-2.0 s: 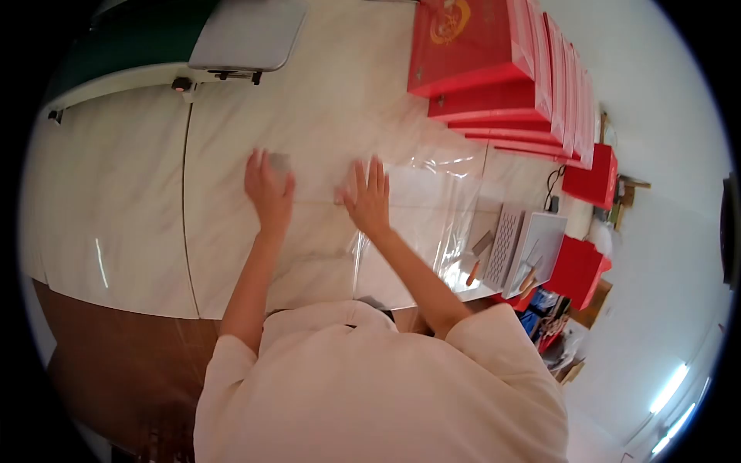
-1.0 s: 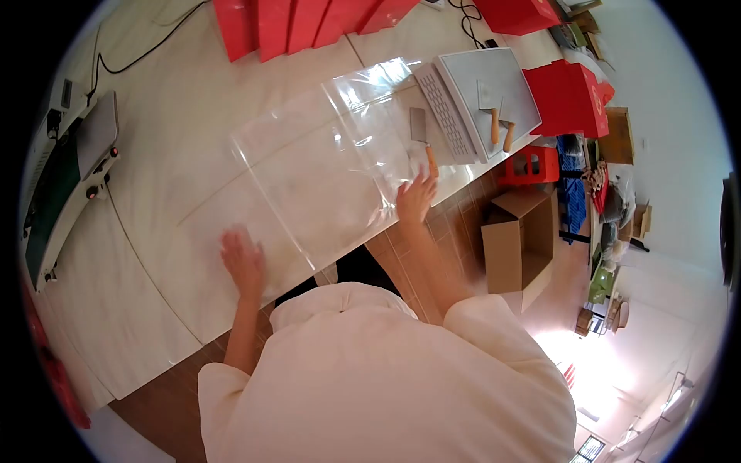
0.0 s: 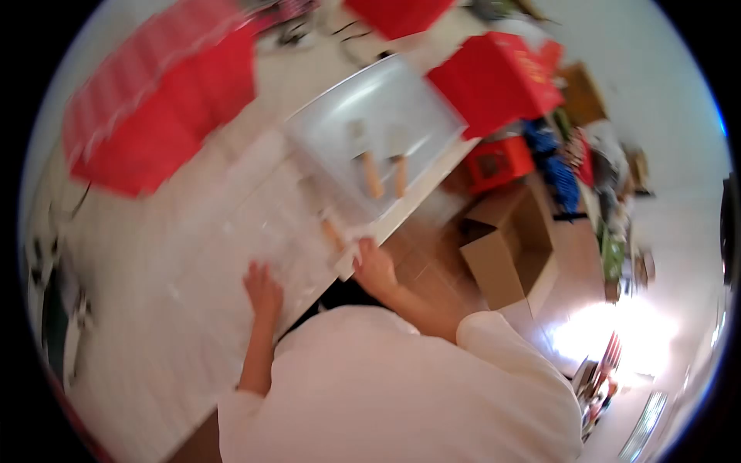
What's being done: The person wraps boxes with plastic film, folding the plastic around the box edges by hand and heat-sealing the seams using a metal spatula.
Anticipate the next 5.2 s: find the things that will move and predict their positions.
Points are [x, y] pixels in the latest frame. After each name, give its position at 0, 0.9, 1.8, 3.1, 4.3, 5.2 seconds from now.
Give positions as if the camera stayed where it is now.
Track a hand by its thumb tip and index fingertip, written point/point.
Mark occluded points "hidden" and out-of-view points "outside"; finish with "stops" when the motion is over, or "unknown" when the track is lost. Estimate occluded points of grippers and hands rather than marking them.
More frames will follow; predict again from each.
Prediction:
red gift box with gold emblem: [518, 75] [506, 71] [454, 187] [273, 375] [212, 295] [205, 297]
clear plastic film sheet: [237, 266] [197, 286] [197, 286] [197, 286] [197, 286] [219, 328]
left hand: [276, 284]/[265, 264] [473, 131]/[455, 106] [456, 200]/[419, 171] [243, 451]/[237, 424] [200, 352]/[175, 350] [200, 367]/[188, 356]
right hand: [357, 257]/[359, 243] [535, 101]/[526, 101] [533, 175]/[508, 165] [309, 375]/[280, 323] [176, 341]/[141, 301] [207, 399]/[176, 381]

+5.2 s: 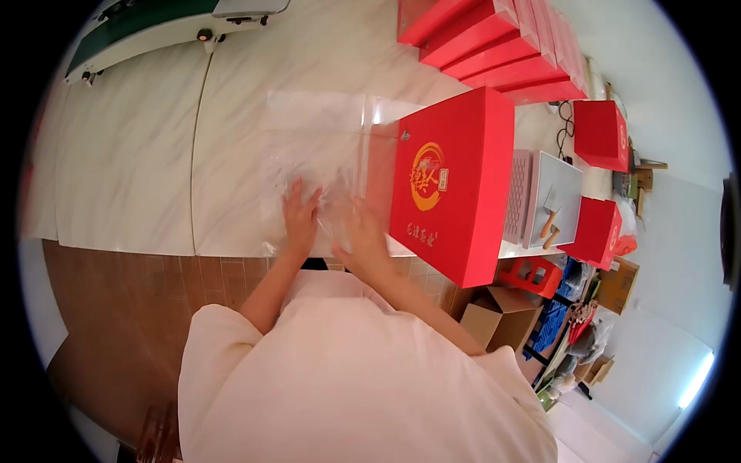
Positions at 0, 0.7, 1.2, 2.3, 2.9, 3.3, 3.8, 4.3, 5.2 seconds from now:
red gift box with gold emblem: [452, 185] [452, 185] [452, 185] [452, 185] [452, 185] [452, 185] [460, 181] [461, 181] [466, 171]
clear plastic film sheet: [330, 191] [330, 179] [332, 166] [339, 180] [387, 176] [393, 170] [412, 182] [416, 184] [417, 177]
left hand: [313, 206]/[320, 187] [422, 460]/outside outside [345, 95]/[303, 66] [509, 86]/[529, 49] [492, 77]/[467, 27] [491, 118]/[447, 82] [498, 120]/[460, 86] [493, 116]/[464, 87]
right hand: [335, 244]/[338, 201] [374, 233]/[382, 232] [372, 233]/[377, 228] [420, 278]/[430, 289] [474, 284]/[469, 299] [477, 282]/[466, 298] [483, 289]/[463, 300] [470, 279]/[456, 290] [462, 202]/[511, 169]

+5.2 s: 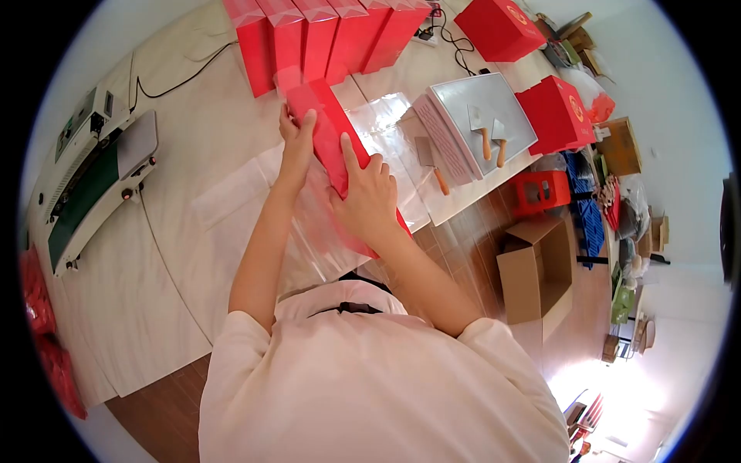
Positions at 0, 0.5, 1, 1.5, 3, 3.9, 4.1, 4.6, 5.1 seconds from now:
red gift box with gold emblem: [343, 162] [307, 196] [331, 269] [366, 255] [349, 270] [348, 259] [347, 259] [332, 269] [319, 245]
clear plastic film sheet: [330, 191] [305, 211] [350, 194] [400, 201] [360, 194] [353, 187] [353, 188] [339, 191] [304, 210]
metal spatula with wooden handle: [433, 166] [433, 166] [433, 166] [411, 156] [446, 175] stops
left hand: [308, 110]/[287, 105] [240, 214]/[246, 214] [290, 120]/[291, 104] [412, 165]/[412, 161] [307, 164]/[304, 140] [323, 149]/[324, 137] [323, 151]/[320, 145] [303, 155]/[299, 154] [279, 187]/[283, 183]
right hand: [335, 194]/[350, 136] [316, 238]/[308, 180] [355, 295]/[322, 259] [348, 264]/[332, 256] [364, 279]/[330, 273] [357, 260]/[324, 251] [356, 261]/[324, 250] [362, 278]/[321, 250] [347, 260]/[301, 217]

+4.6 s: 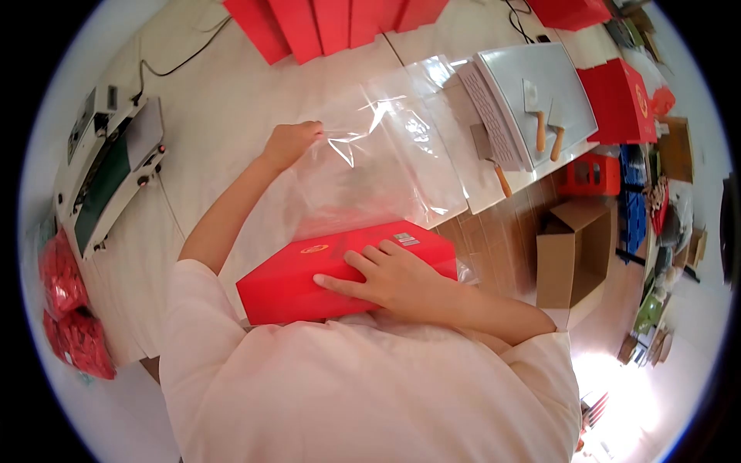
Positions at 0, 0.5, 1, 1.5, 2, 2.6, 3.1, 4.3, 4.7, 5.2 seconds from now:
red gift box with gold emblem: [345, 272] [314, 269] [302, 227] [308, 234] [312, 227] [316, 226] [308, 233] [327, 231] [316, 235] [315, 235]
clear plastic film sheet: [353, 191] [300, 235] [300, 224] [306, 228] [320, 215] [322, 224] [302, 236] [322, 234] [313, 242] [325, 236]
left hand: [319, 137]/[315, 134] [271, 207]/[273, 204] [287, 204]/[283, 198] [293, 211]/[288, 211] [288, 207]/[282, 208] [287, 225]/[287, 221] [209, 263]/[204, 257] [199, 262]/[210, 267] [205, 278]/[184, 270] [316, 260]/[312, 227]
right hand: [368, 304]/[319, 280] [351, 285]/[293, 247] [336, 243]/[297, 201] [310, 170]/[270, 176] [391, 99]/[393, 99] [409, 205]/[404, 156] [366, 236]/[315, 217] [364, 249]/[325, 230] [362, 245]/[325, 228] [408, 231]/[425, 192]

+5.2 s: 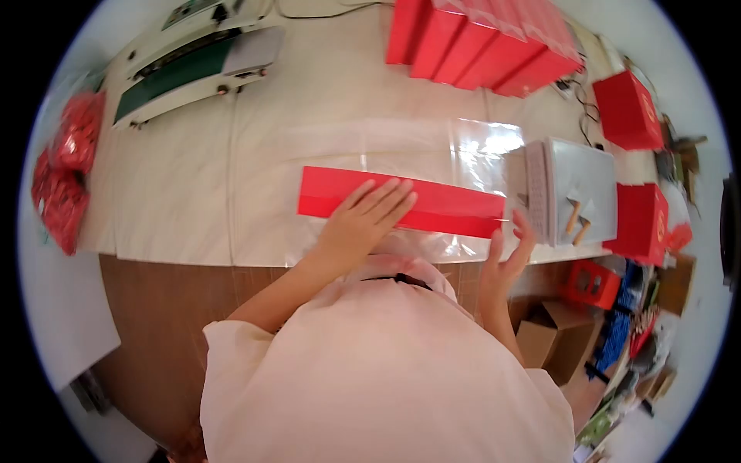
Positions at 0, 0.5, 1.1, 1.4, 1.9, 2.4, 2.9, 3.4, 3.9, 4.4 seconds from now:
red gift box with gold emblem: [403, 203] [415, 204] [407, 205] [401, 203] [396, 202] [403, 204] [417, 207] [421, 209] [411, 204] [408, 203]
clear plastic film sheet: [411, 207] [424, 209] [415, 214] [405, 217] [394, 218] [407, 227] [417, 224] [435, 236] [415, 211] [408, 205]
left hand: [389, 225]/[408, 194] [381, 225]/[413, 196] [381, 227]/[411, 199] [384, 226]/[407, 195] [392, 222]/[381, 221] [388, 230]/[381, 225] [393, 230]/[378, 225] [394, 230]/[377, 226] [390, 231]/[377, 225] [388, 236]/[374, 247]
right hand: [479, 231]/[503, 207] [510, 214]/[501, 214] [447, 258]/[476, 244] [390, 242]/[401, 225] [397, 236]/[400, 225] [442, 258]/[456, 245] [429, 244]/[436, 234] [514, 274]/[516, 269] [448, 213]/[443, 176] [442, 237]/[415, 191]

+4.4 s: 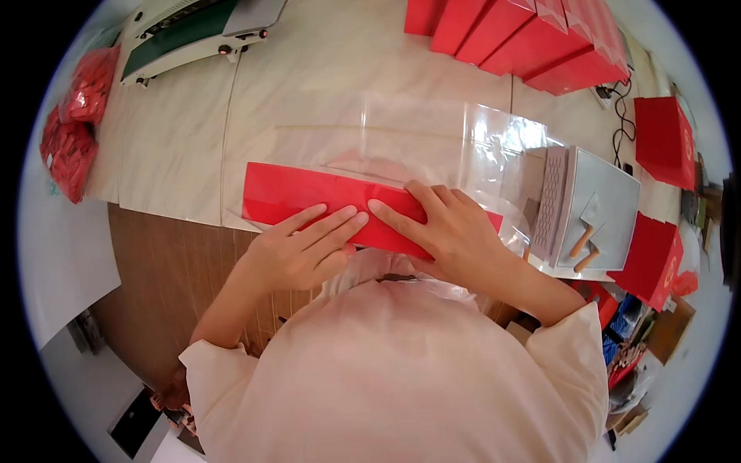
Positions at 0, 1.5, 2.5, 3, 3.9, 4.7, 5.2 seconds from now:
red gift box with gold emblem: [370, 211] [391, 211] [374, 215] [371, 212] [370, 211] [350, 201] [355, 206]
clear plastic film sheet: [370, 214] [396, 231] [379, 231] [379, 236] [369, 214] [347, 204] [355, 208]
left hand: [341, 246]/[322, 257] [353, 235]/[354, 227] [337, 234]/[339, 227] [342, 234]/[342, 223] [341, 221]/[340, 216] [267, 196]/[258, 196] [270, 202]/[256, 204]
right hand: [409, 253]/[377, 201] [341, 285]/[354, 263] [348, 239]/[352, 212] [415, 276]/[421, 276] [368, 232]/[377, 218] [367, 220]/[372, 218] [466, 252]/[472, 251]

